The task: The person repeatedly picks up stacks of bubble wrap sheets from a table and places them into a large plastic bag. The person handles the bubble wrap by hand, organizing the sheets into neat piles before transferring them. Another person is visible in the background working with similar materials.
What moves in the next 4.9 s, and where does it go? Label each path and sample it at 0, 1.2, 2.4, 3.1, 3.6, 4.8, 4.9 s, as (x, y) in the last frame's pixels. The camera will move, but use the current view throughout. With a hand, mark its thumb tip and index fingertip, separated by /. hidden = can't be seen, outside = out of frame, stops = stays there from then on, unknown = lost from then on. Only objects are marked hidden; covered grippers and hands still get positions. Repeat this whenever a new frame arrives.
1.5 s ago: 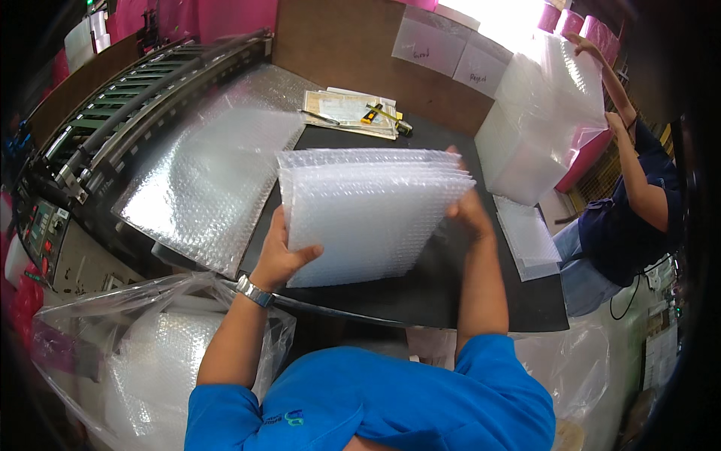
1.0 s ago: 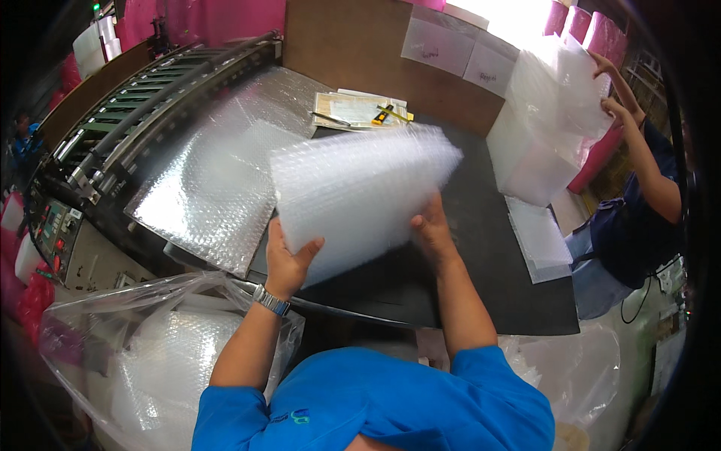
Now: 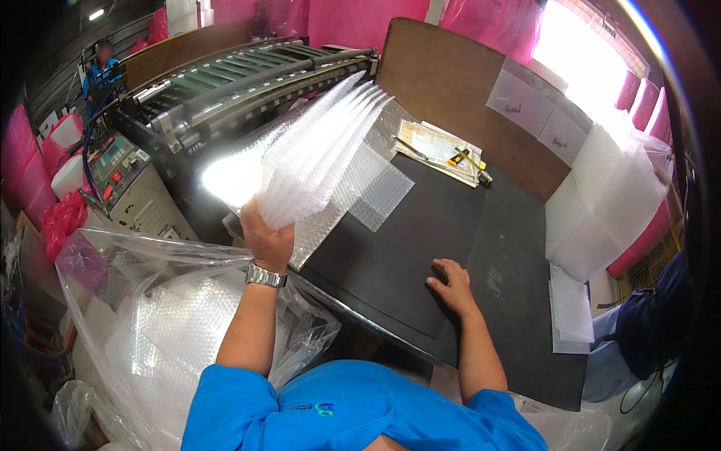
stack of bubble wrap sheets: (320, 152) (341, 191) (337, 216) (293, 169) (290, 169) (505, 234) (512, 251)
left hand: (292, 211)/(262, 194) (310, 235)/(284, 213) (317, 238)/(287, 214) (284, 214)/(249, 201) (253, 202)/(278, 192) (379, 302)/(398, 259) (348, 404)/(394, 384)
right hand: (430, 280)/(436, 262) (406, 129)/(401, 122) (349, 169)/(344, 153) (438, 156)/(441, 169) (434, 191)/(434, 197) (525, 285)/(520, 272) (526, 291)/(525, 283)

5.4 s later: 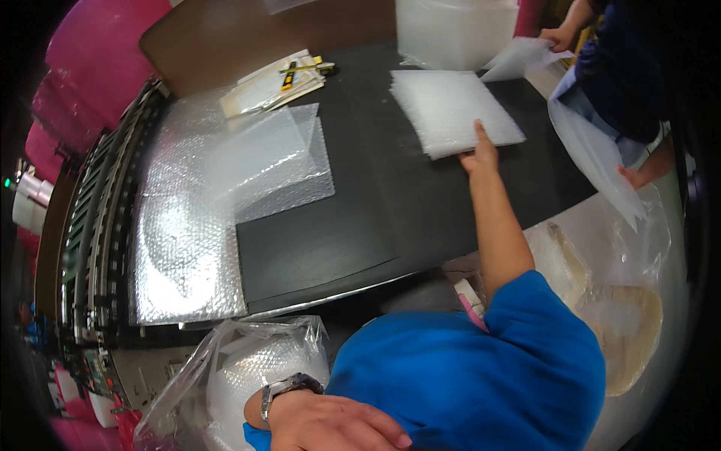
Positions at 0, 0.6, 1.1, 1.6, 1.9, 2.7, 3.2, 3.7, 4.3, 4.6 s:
stack of bubble wrap sheets: (270, 162) (270, 162) (256, 163) (258, 184) (250, 191) stops
left hand: outside (336, 312)/(313, 276) (261, 227)/(243, 216) (218, 219)/(202, 223) (210, 230)/(196, 236) (216, 225)/(197, 226) stops
right hand: (474, 120)/(475, 124) (346, 147)/(362, 128) (285, 148)/(287, 141) (292, 138)/(288, 145) (289, 139)/(288, 144) stops

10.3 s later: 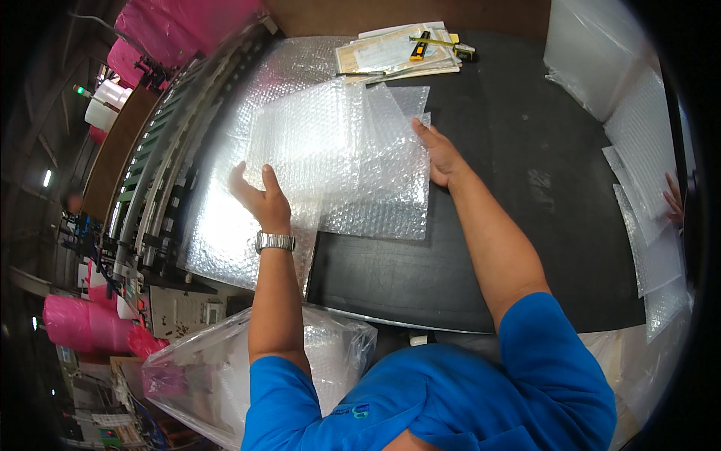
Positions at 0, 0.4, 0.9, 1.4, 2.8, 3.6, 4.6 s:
stack of bubble wrap sheets: (340, 156) (338, 154) (358, 154) (395, 188) (440, 221) (434, 199) (437, 265)
left hand: (266, 167)/(242, 164) (263, 173)/(235, 170) (340, 163)/(307, 144) (326, 212)/(306, 188) (378, 292)/(358, 252) (359, 312)/(241, 260) (419, 279)/(367, 211)
right hand: (415, 120)/(406, 124) (415, 119)/(406, 123) (410, 128)/(407, 126) (472, 203)/(457, 161) (508, 263)/(519, 212) (520, 254)/(537, 186) (311, 190)/(342, 158)

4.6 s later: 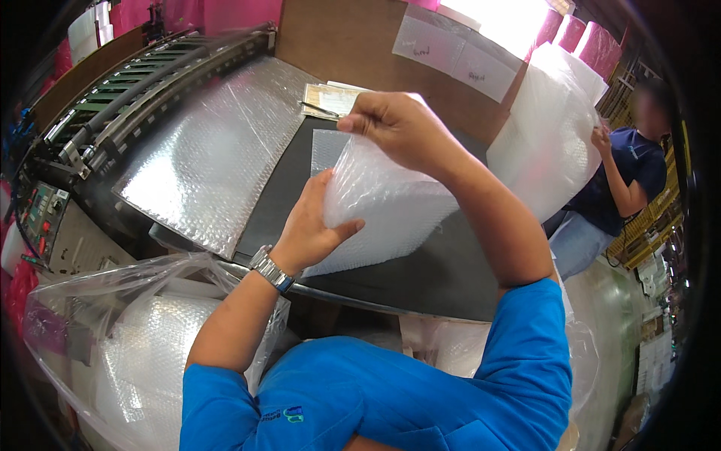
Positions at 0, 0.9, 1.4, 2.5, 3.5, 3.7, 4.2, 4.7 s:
stack of bubble wrap sheets: (383, 203) (376, 204) (277, 149) (249, 107) (204, 102) (202, 106) (236, 125) (248, 138)
single bubble wrap sheet: hidden hidden (196, 94) (297, 200) stops
left hand: (360, 226)/(334, 173) (347, 223)/(320, 176) (244, 168)/(251, 161) (206, 154)/(226, 144) (201, 165)/(162, 159) (202, 169)/(157, 163) (216, 187)/(190, 166) unknown
right hand: (347, 122)/(358, 121) (383, 122)/(388, 123) (430, 136)/(425, 149) (342, 224)/(339, 221) stops

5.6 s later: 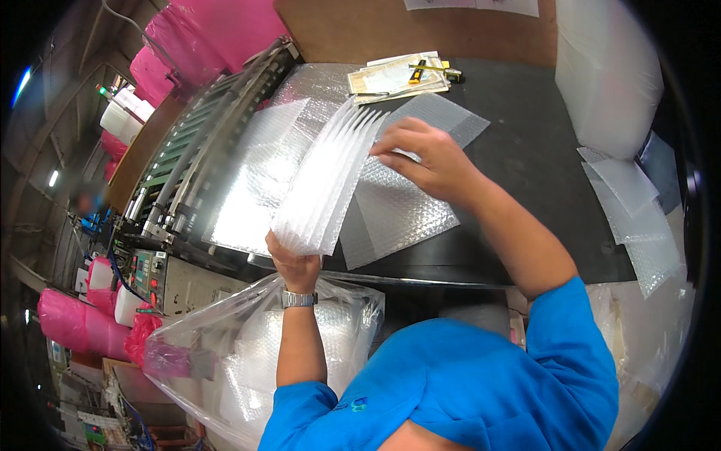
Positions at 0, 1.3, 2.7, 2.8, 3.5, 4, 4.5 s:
stack of bubble wrap sheets: (327, 180) (241, 118) (341, 178) (342, 178) (331, 165) (274, 155) (288, 140)
single bubble wrap sheet: (268, 138) (292, 199) hidden hidden hidden hidden hidden
left hand: (310, 241)/(272, 228) (319, 196)/(276, 193) (351, 221)/(307, 209) (350, 220)/(307, 208) (337, 214)/(294, 206) (244, 206)/(266, 184) (261, 198)/(285, 177)
right hand: (384, 163)/(378, 155) (277, 6)/outside (354, 243)/(336, 202) (355, 242)/(338, 201) (415, 192)/(426, 134) (435, 186)/(449, 139) (435, 201)/(441, 143)

